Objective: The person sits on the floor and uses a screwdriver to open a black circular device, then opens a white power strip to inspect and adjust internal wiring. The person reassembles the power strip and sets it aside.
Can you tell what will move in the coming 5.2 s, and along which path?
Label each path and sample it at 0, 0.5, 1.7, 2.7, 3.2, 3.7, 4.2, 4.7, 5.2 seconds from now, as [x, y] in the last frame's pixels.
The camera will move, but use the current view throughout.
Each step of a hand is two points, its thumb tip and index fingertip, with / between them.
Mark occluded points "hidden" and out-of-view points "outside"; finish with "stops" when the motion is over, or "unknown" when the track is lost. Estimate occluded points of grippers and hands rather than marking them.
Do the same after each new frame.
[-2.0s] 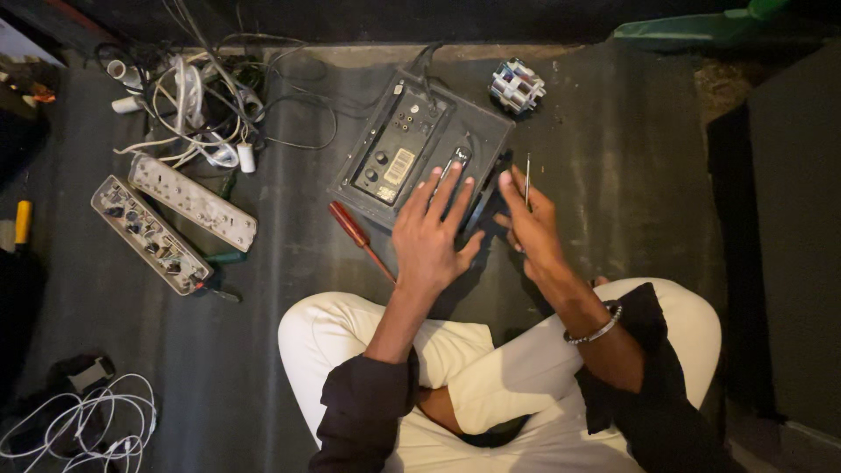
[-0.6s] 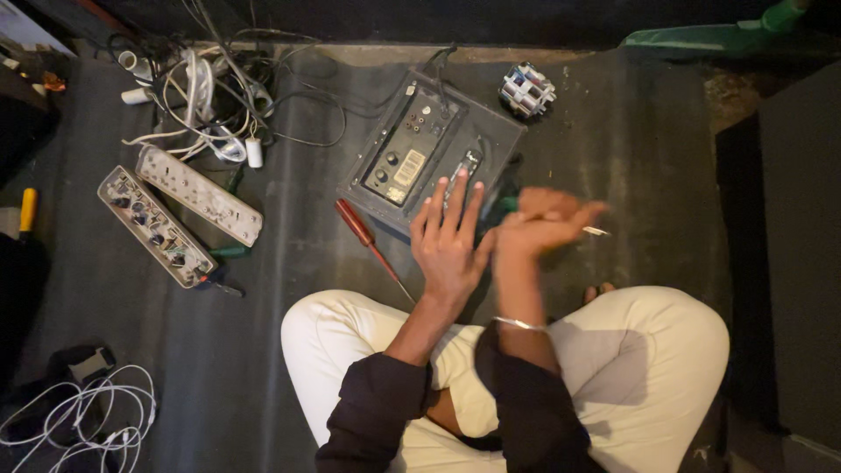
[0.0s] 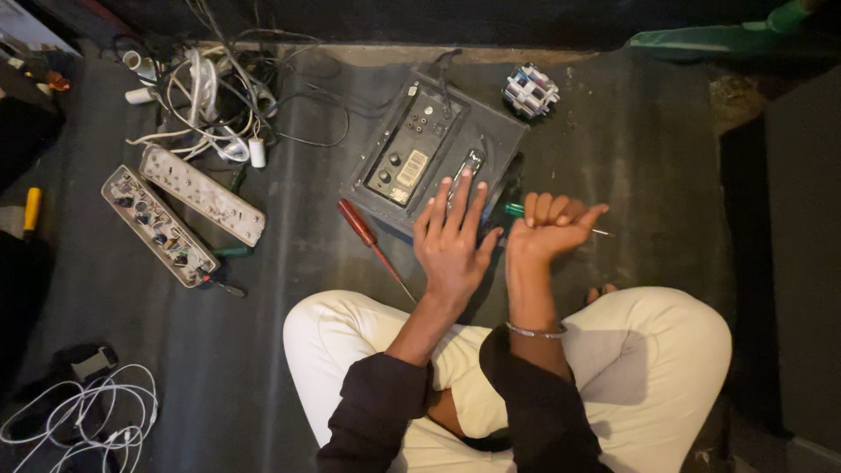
black subwoofer speaker box: [440, 160] [433, 155] [476, 146] [441, 190] [439, 196] stops
green-handled screwdriver: [552, 219] [522, 227] [580, 132] [547, 145] [598, 109] [509, 94] [503, 91] [528, 64] [554, 50]
left hand: [495, 229]/[480, 184] [497, 232]/[480, 181] [383, 191]/[383, 165] [338, 212]/[361, 201] [338, 226]/[355, 210] stops
right hand: [607, 209]/[563, 223] [524, 172]/[516, 183] [546, 122]/[564, 113] [518, 136]/[506, 130] [625, 49]/[600, 113] [520, 45]/[508, 103] [521, 32]/[507, 91] [556, 11]/[531, 71] [563, 9]/[532, 60]

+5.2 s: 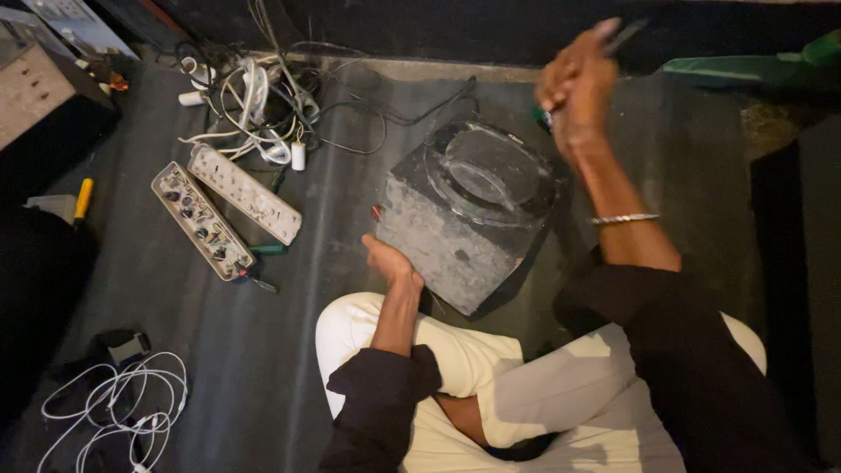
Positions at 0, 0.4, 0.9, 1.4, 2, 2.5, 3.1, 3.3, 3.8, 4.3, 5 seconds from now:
black subwoofer speaker box: [468, 214] [465, 211] [467, 210] [484, 202] [481, 191] [506, 200] [538, 214] [536, 215] [499, 210] [531, 197] [574, 168]
green-handled screwdriver: [587, 74] [573, 130] [584, 202] [594, 195] [601, 200] [625, 179] [653, 193] [648, 189] [609, 183] [628, 192] [530, 226]
left hand: [368, 236]/[391, 221] [365, 234]/[388, 217] [372, 226]/[391, 208] [385, 222]/[399, 203] [405, 220]/[390, 191] [419, 211]/[411, 187] [450, 217]/[453, 204] [440, 212]/[446, 200] [408, 228]/[409, 229] [476, 228]/[461, 198] [514, 257]/[499, 217]
right hand: [598, 36]/[566, 82] [541, 123]/[546, 126] [544, 193]/[566, 157] [563, 186]/[588, 147] [570, 196]/[580, 164] [594, 195]/[615, 127] [605, 178]/[638, 176] [605, 175]/[642, 183] [554, 197]/[608, 171] [562, 218]/[635, 189] [530, 252]/[519, 199]

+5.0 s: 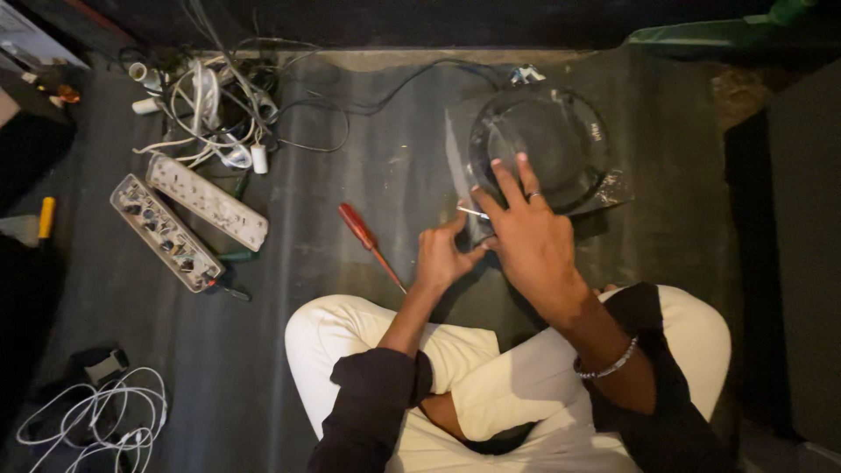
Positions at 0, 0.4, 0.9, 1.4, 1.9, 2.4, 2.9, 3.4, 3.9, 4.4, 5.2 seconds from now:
black subwoofer speaker box: [539, 151] [576, 105] [574, 94] [575, 101] stops
green-handled screwdriver: [489, 218] [496, 201] [512, 190] [490, 204] [455, 226] [445, 235] [398, 233] [292, 239] [286, 244] [285, 246] [441, 217]
open power strip with exposed wiring: [167, 233] [167, 233] [167, 233] [167, 233] [167, 233] [167, 233] [167, 233] [159, 244] [184, 242] [204, 248] [339, 217]
white power strip cover: [208, 202] [208, 202] [208, 202] [208, 202] [208, 202] [196, 225] [219, 232] [223, 238] [213, 248] [203, 261] [348, 234]
left hand: [481, 247]/[463, 208] [507, 192]/[501, 158] [501, 202]/[489, 161] [409, 231]/[389, 212] [300, 205]/[264, 206] [289, 208]/[245, 212] [313, 215]/[275, 204] [242, 264]/[199, 268] [256, 260]/[221, 253] [263, 241]/[234, 248] [411, 227]/[381, 202]
right hand: [492, 244]/[475, 191] [505, 203]/[495, 163] [517, 191]/[519, 160] [489, 210]/[492, 183] [462, 223]/[459, 207] [456, 231]/[454, 214] [396, 230]/[397, 215] [300, 256]/[296, 222] [295, 261]/[293, 230] [291, 259]/[293, 229] [440, 231]/[445, 190]

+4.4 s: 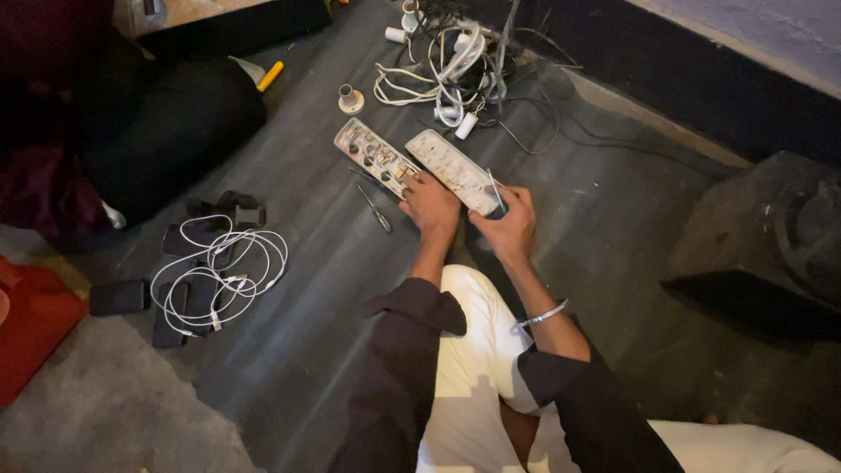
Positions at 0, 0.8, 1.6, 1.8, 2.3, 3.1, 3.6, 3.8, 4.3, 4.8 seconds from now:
green-handled screwdriver: [499, 200] [662, 258] [697, 300] [669, 293] [669, 286] [669, 303] stops
open power strip with exposed wiring: [384, 162] [506, 203] [557, 235] [557, 233] [563, 228] [596, 230] [609, 234] [595, 228] [577, 199] [580, 185]
white power strip cover: [456, 173] [637, 225] [748, 239] [726, 228] [772, 203] stops
left hand: [447, 185]/[422, 176] [577, 249]/[562, 212] [577, 273]/[613, 245] [583, 268]/[619, 259] [587, 265]/[633, 241] [622, 267]/[666, 235] [641, 285]/[638, 284] [626, 261]/[631, 249] [648, 264]/[640, 247] [654, 267]/[646, 244]
right hand: [473, 213]/[490, 190] [619, 268]/[653, 237] [652, 302]/[683, 283] [642, 294]/[641, 288] [641, 292]/[648, 287] [664, 262]/[691, 234] [674, 260]/[695, 253] [661, 264]/[680, 255] [656, 279]/[677, 270] [669, 278]/[676, 268]

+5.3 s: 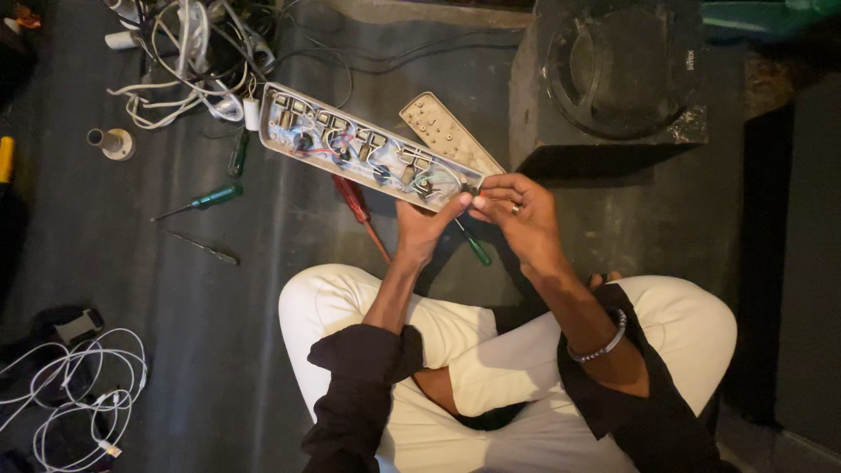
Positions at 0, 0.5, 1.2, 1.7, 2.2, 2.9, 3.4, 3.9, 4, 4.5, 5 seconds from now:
open power strip with exposed wiring: [371, 147] [375, 145] [380, 140] [387, 140] [394, 139] [400, 137] [411, 137] [405, 136] [403, 134] [398, 141] [397, 141]
left hand: [465, 199]/[449, 176] [447, 189]/[450, 172] [427, 180]/[446, 167] [426, 187]/[448, 181] [433, 192]/[447, 180] [446, 193]/[457, 187] [459, 199]/[462, 192] [456, 195]/[458, 185] [453, 193]/[456, 181] [446, 190]/[449, 179] [444, 188]/[448, 177]
right hand: [480, 201]/[484, 185] [486, 193]/[488, 182] [494, 203]/[480, 186] [479, 213]/[462, 195] [472, 207]/[466, 190] [466, 213]/[471, 202] [472, 214]/[475, 202] [472, 211]/[473, 195] stops

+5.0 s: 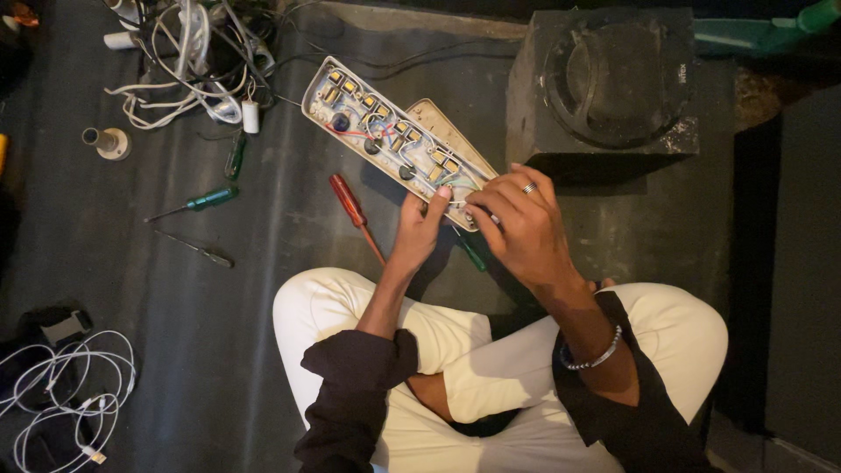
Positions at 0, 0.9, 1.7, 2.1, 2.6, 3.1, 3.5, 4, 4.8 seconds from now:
left hand: [444, 191]/[448, 181] [438, 189]/[447, 185] [441, 192]/[445, 183] [439, 198]/[441, 183] [435, 206]/[434, 182] [442, 203]/[440, 181] [441, 201]/[442, 183] [448, 206]/[448, 184] [450, 205]/[453, 185]
right hand: [472, 210]/[474, 199] [477, 213]/[484, 184] [484, 204]/[490, 182] [484, 207]/[490, 185] [483, 206]/[489, 184] [483, 207]/[481, 189] [474, 215]/[473, 194] [481, 206]/[482, 191] [472, 214]/[477, 200]

